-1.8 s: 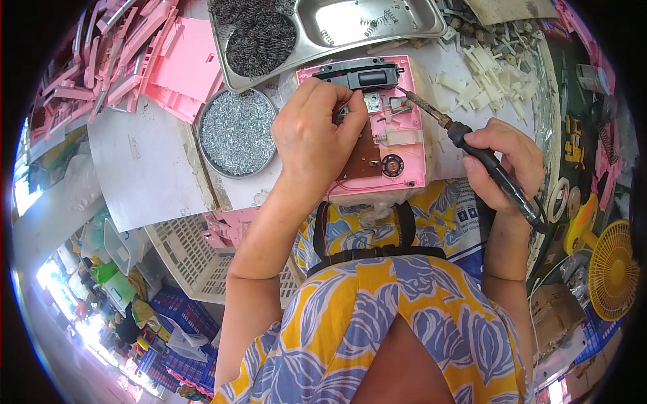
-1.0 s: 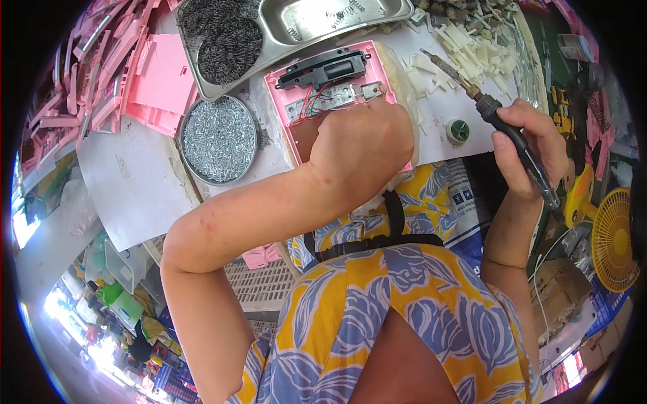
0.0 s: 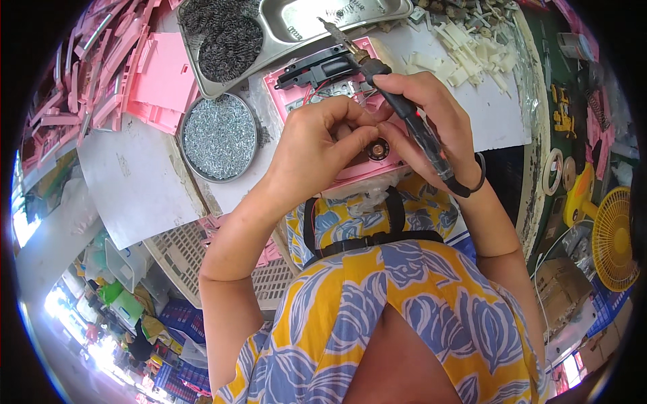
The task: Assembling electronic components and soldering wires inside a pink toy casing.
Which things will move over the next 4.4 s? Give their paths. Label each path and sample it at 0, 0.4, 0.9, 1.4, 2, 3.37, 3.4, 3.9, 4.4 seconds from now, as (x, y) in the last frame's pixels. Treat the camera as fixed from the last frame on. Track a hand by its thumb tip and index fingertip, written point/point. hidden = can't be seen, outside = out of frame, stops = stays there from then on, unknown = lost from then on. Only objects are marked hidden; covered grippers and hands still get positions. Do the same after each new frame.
black soldering iron: (395, 98) (397, 100) (414, 109) (491, 175) (466, 172) (474, 177) (474, 177) (467, 177) (465, 175)
left hand: (369, 133)/(363, 130) (364, 130)/(361, 126) (370, 132)/(368, 127) (375, 142)/(375, 133) (378, 141)/(373, 132) (369, 144)/(381, 138) stops
right hand: (388, 122)/(378, 83) (392, 126)/(382, 85) (402, 134)/(404, 94) (478, 185)/(486, 162) (453, 181)/(458, 161) (465, 188)/(469, 165) (464, 188)/(468, 166) (459, 188)/(462, 167) (456, 186)/(460, 165)

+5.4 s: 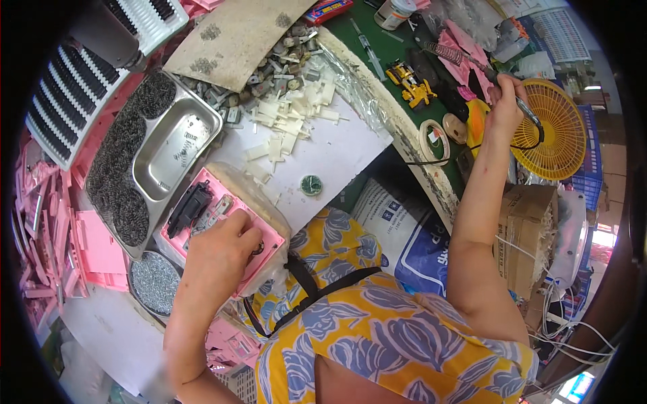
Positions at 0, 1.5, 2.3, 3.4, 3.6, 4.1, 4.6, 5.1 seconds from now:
black soldering iron: (500, 84) (458, 67) stops
left hand: (248, 247)/(251, 241) (223, 226)/(216, 208) (224, 222)/(221, 202) (242, 256)/(224, 228) (243, 270)/(227, 220) (228, 281)/(217, 233) (247, 271)/(226, 209) (254, 264)/(239, 212)
right hand: (502, 76)/(502, 78) (242, 204)/(242, 191) (234, 189)/(243, 179) (254, 168)/(252, 156) (308, 21)/(309, 17) outside outside (402, 42)/(399, 20)

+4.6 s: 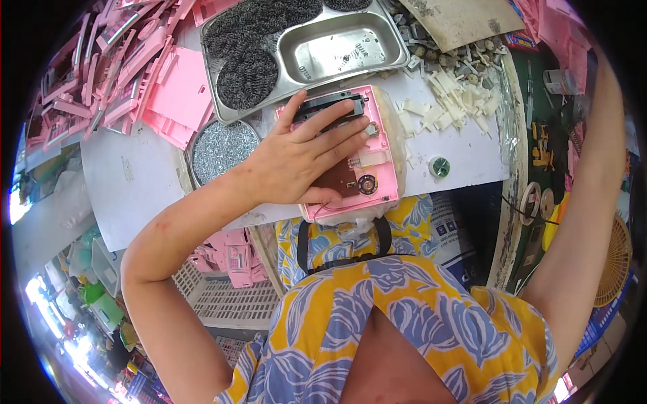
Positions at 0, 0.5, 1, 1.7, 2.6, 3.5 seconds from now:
pink plastic casing cover: hidden (571, 87) (294, 92) (343, 149) stops
left hand: (343, 202)/(361, 135) (349, 199)/(370, 145) (221, 116)/(252, 101) (329, 193)/(285, 137) (241, 167)/(233, 161) (252, 147)/(244, 148)
right hand: (554, 15)/(558, 14) (569, 123)/(575, 104) (420, 15)/outside (390, 176)/(386, 135) (523, 47)/(525, 25) (435, 82)/outside

